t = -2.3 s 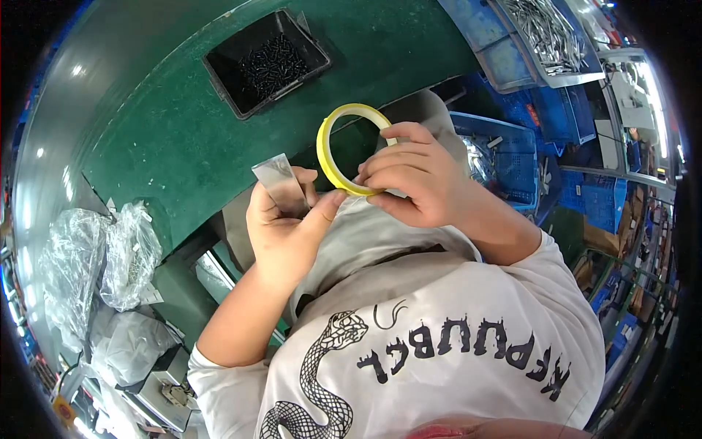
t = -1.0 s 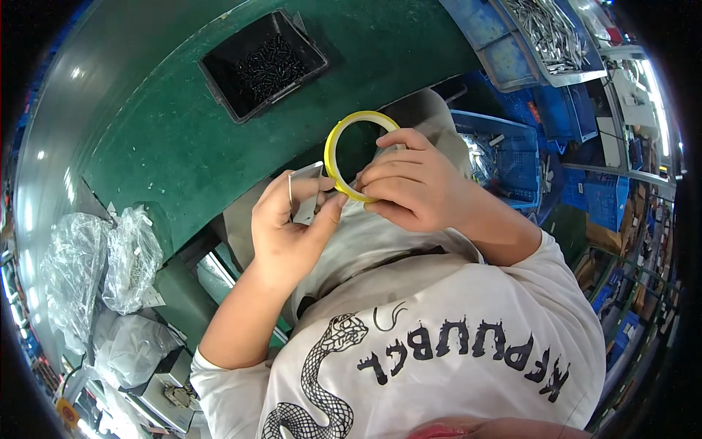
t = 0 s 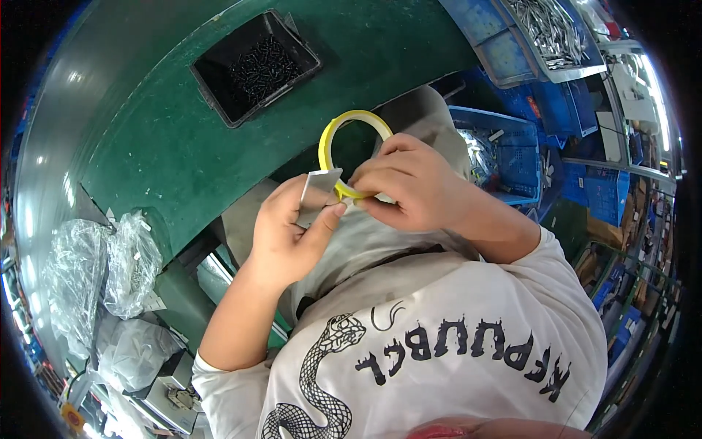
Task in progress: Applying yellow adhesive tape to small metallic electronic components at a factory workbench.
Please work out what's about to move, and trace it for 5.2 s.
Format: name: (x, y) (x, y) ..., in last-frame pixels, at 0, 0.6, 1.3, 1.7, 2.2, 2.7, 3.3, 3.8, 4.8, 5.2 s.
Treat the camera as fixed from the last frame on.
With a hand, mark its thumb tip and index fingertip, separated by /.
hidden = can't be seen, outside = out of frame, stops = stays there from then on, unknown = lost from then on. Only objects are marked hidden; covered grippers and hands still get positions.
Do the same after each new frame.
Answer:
yellow tape roll: (356, 154) (361, 154) (384, 181) (385, 180) (383, 179) (367, 172) (360, 158) (362, 157) (357, 157) (365, 156)
left hand: (338, 209)/(333, 203) (340, 205)/(332, 190) (335, 197)/(331, 208) (340, 203)/(328, 216) (343, 208)/(327, 212) (328, 200)/(309, 175) (312, 188)/(313, 175) (315, 191)/(316, 179) (310, 190)/(308, 167) (313, 186)/(319, 180)
right hand: (369, 202)/(364, 189) (362, 193)/(356, 185) (362, 191)/(367, 185) (363, 187)/(366, 182) (357, 188)/(366, 182) (354, 194)/(338, 158) (373, 189)/(351, 171) (373, 185)/(351, 169) (369, 192)/(343, 174) (373, 186)/(346, 168)

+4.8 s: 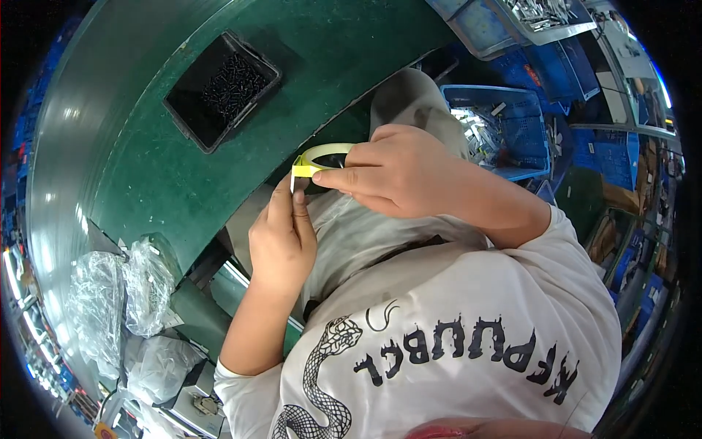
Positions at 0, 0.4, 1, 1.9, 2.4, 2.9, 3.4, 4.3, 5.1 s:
yellow tape roll: (335, 159) (343, 157) (341, 154) (311, 80) (294, 43) (286, 43) (294, 52) (347, 12) (355, 28)
flat silver metal strip: (298, 192) (297, 193) (299, 198) (304, 211) (243, 108) (237, 98) (247, 92) (240, 156) (392, 165)
left hand: (298, 197)/(293, 175) (297, 195)/(305, 187) (294, 194)/(308, 189) (283, 138)/(297, 171) (231, 44)/(249, 50) (226, 46)/(244, 52) (234, 49)/(253, 56) (198, 89)/(230, 112) (410, 189)/(399, 133)
right hand: (354, 193)/(322, 179) (357, 185)/(324, 172) (354, 180)/(319, 170) (350, 139)/(312, 142) (269, 28)/(253, 40) (261, 27)/(248, 40) (267, 34)/(255, 48) (343, 35)/(326, 21) (404, 190)/(395, 186)

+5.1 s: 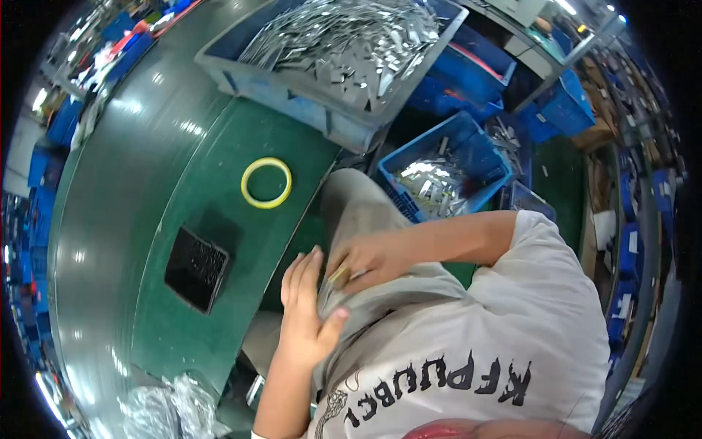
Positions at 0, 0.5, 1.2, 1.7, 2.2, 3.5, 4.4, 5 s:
yellow tape roll: (267, 182) (267, 182) (267, 182) (267, 182) (267, 182) (269, 189) (272, 304) (278, 304)
flat silver metal strip: hidden hidden hidden hidden hidden (290, 322) (284, 339) (281, 330)
left hand: (341, 300)/(319, 263) (284, 314)/(283, 317) (284, 314)/(278, 317) (292, 316)/(284, 317) (296, 316)/(288, 317) (293, 315)/(298, 312) (304, 335)/(295, 335) (304, 327)/(293, 320)
right hand: (354, 291)/(349, 289) (443, 107)/(443, 102) (392, 58)/(389, 53) (391, 55)/(392, 51) (383, 46)/(391, 41) (294, 200)/(288, 193) (315, 317)/(301, 312) (296, 296)/(280, 289)

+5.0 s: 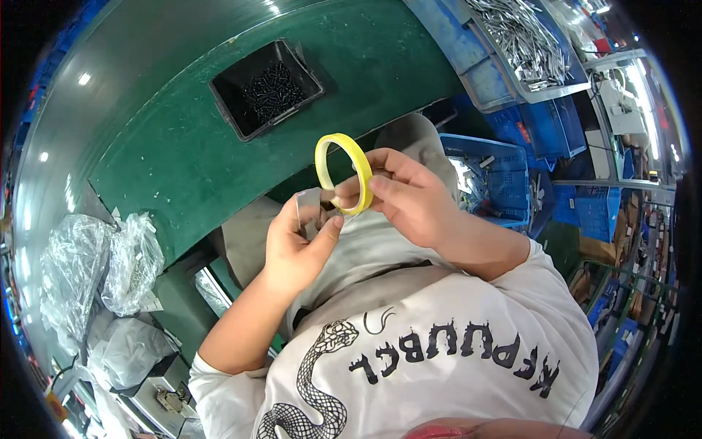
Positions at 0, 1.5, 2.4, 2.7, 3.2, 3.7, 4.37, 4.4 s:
yellow tape roll: (343, 175) (334, 196) (345, 183) (348, 189) (345, 192) (339, 193) stops
flat silver metal strip: (308, 212) (307, 233) (293, 219) (296, 225) (304, 234) (304, 232) stops
left hand: (338, 221)/(332, 207) (321, 211)/(338, 207) (326, 218)/(329, 209) (327, 225)/(335, 218) (330, 233)/(338, 227) (329, 237)/(330, 221) (329, 237)/(333, 227) (329, 236)/(333, 227)
right hand: (373, 177)/(350, 162) (351, 245)/(334, 217) (351, 232)/(343, 215) (348, 241)/(341, 223) (349, 245)/(346, 228) stops

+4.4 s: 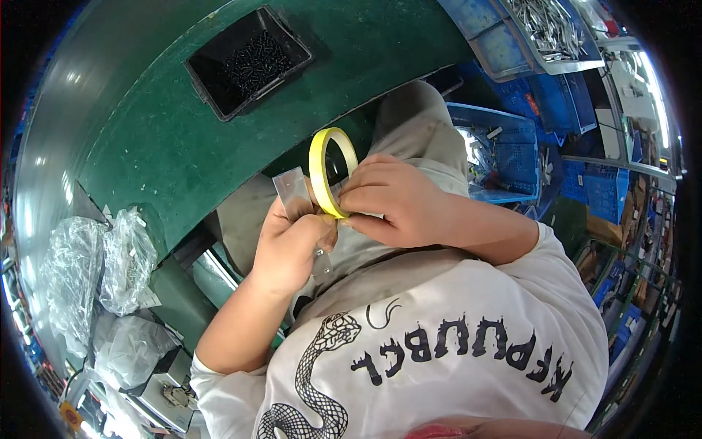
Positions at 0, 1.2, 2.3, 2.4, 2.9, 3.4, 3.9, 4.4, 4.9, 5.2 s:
yellow tape roll: (333, 172) (333, 161) (328, 219) (328, 216) (333, 212) (333, 213) (332, 211) (330, 206) (322, 211) (322, 216)
flat silver metal strip: (301, 213) (302, 220) (284, 199) (285, 199) (289, 198) (291, 199) (289, 198) (288, 200) (276, 196) (278, 197)
left hand: (326, 220)/(331, 209) (326, 208)/(321, 195) (302, 194)/(305, 173) (301, 193)/(304, 174) (302, 193)/(305, 174) (304, 194)/(306, 175) (302, 192)/(304, 173) (298, 191)/(302, 172) (294, 187)/(298, 169) (300, 188)/(301, 171)
right hand: (353, 224)/(346, 211) (354, 197)/(341, 180) (351, 234)/(338, 263) (353, 231)/(343, 260) (358, 226)/(354, 252) (359, 234)/(352, 254) (355, 226)/(350, 252) (360, 232)/(342, 250) (358, 236)/(315, 239) (348, 237)/(312, 245)

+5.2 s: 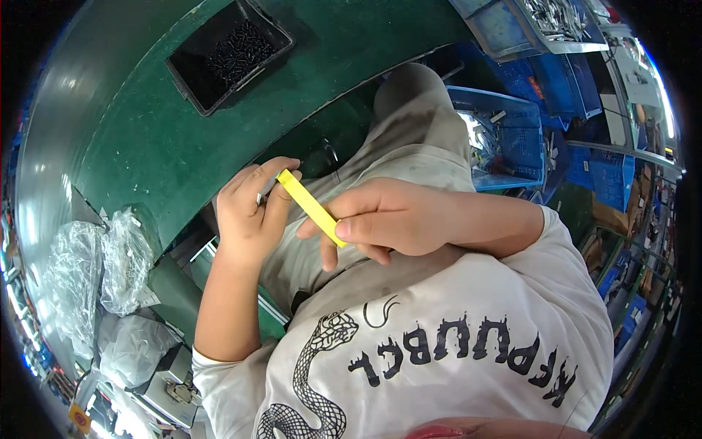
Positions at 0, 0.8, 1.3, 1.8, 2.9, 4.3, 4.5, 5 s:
yellow tape roll: (313, 209) (308, 237) (313, 244) (322, 218) (318, 201) (320, 198) stops
left hand: (290, 179)/(290, 162) (302, 187)/(306, 192) (309, 196)/(313, 190) (300, 185)/(305, 176) (293, 177)/(292, 160) (299, 176)/(302, 171) (295, 179)/(294, 164) (293, 180)/(293, 162)
right hand: (338, 231)/(303, 239) (363, 200)/(342, 204) (351, 217)/(341, 208) (344, 198)/(332, 207) (352, 229)/(334, 247) (356, 234)/(344, 245) (346, 218)/(350, 239) (349, 215)/(353, 241)

